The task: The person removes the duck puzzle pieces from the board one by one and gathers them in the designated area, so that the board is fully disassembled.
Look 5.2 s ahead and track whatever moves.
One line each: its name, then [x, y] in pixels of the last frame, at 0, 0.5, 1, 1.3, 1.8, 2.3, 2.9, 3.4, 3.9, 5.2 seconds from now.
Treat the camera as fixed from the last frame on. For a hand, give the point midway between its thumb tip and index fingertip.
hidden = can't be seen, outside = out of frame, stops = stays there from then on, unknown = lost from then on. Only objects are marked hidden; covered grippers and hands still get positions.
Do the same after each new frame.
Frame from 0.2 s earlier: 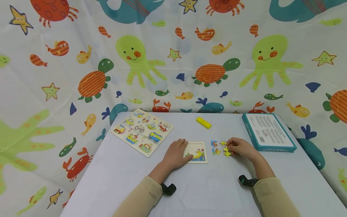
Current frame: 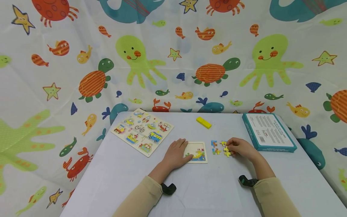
right hand: [224, 147] [225, 146] [224, 145] [220, 144] [206, 144] [197, 146] [194, 150] stops

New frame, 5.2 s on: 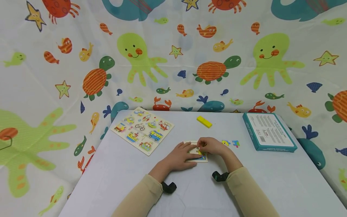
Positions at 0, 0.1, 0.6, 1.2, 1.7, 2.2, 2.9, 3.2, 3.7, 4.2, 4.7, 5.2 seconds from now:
yellow and pink jigsaw piece: [201, 151] [201, 151] [202, 148] [215, 146] [231, 148] [238, 151] stops
left hand: [197, 161] [197, 161] [197, 161] [195, 159] [191, 151] [191, 152] unknown
right hand: [196, 149] [196, 149] [197, 144] [212, 142] [228, 145] [234, 148] [235, 148] [235, 145] [220, 142] [200, 145] [187, 151] [186, 154]

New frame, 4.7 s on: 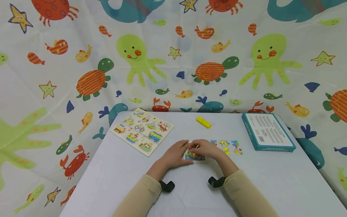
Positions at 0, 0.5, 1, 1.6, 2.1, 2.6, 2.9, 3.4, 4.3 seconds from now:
green and blue corner jigsaw piece: [188, 157] [188, 157] [188, 156] [188, 156] [188, 155] [195, 154] [203, 155] [216, 157] [217, 160]
right hand: [186, 151] [185, 154] [185, 154] [186, 153] [187, 152] [193, 148] [202, 150] [214, 154] [215, 156]

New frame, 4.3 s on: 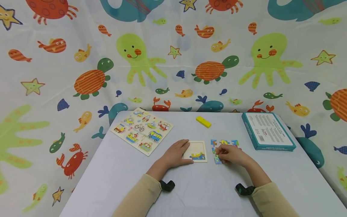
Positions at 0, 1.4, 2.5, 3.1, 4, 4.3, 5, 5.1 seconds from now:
yellow and blue edge jigsaw piece: [195, 157] [195, 157] [195, 157] [195, 157] [194, 156] [195, 155] [202, 152] [205, 152]
right hand: [215, 156] [196, 150] [190, 154] [191, 155] [192, 154] [192, 154] [200, 151] [202, 151]

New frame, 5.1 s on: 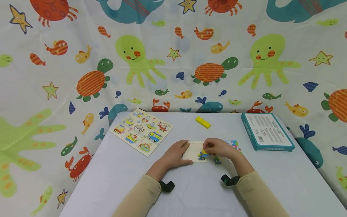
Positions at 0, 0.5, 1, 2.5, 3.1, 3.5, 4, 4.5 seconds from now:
yellow and blue edge jigsaw piece: [204, 152] [218, 153] [227, 158] [228, 161] stops
right hand: [202, 151] [216, 151] [223, 156] [223, 157] [216, 151] [203, 150] [196, 153] [195, 154]

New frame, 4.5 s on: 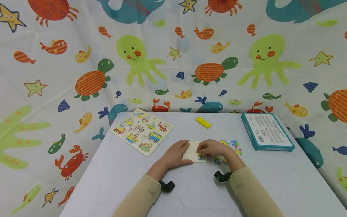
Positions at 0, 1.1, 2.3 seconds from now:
blue and yellow corner jigsaw piece: [201, 157] [202, 156] [236, 158]
right hand: [196, 154] [198, 152] [232, 152]

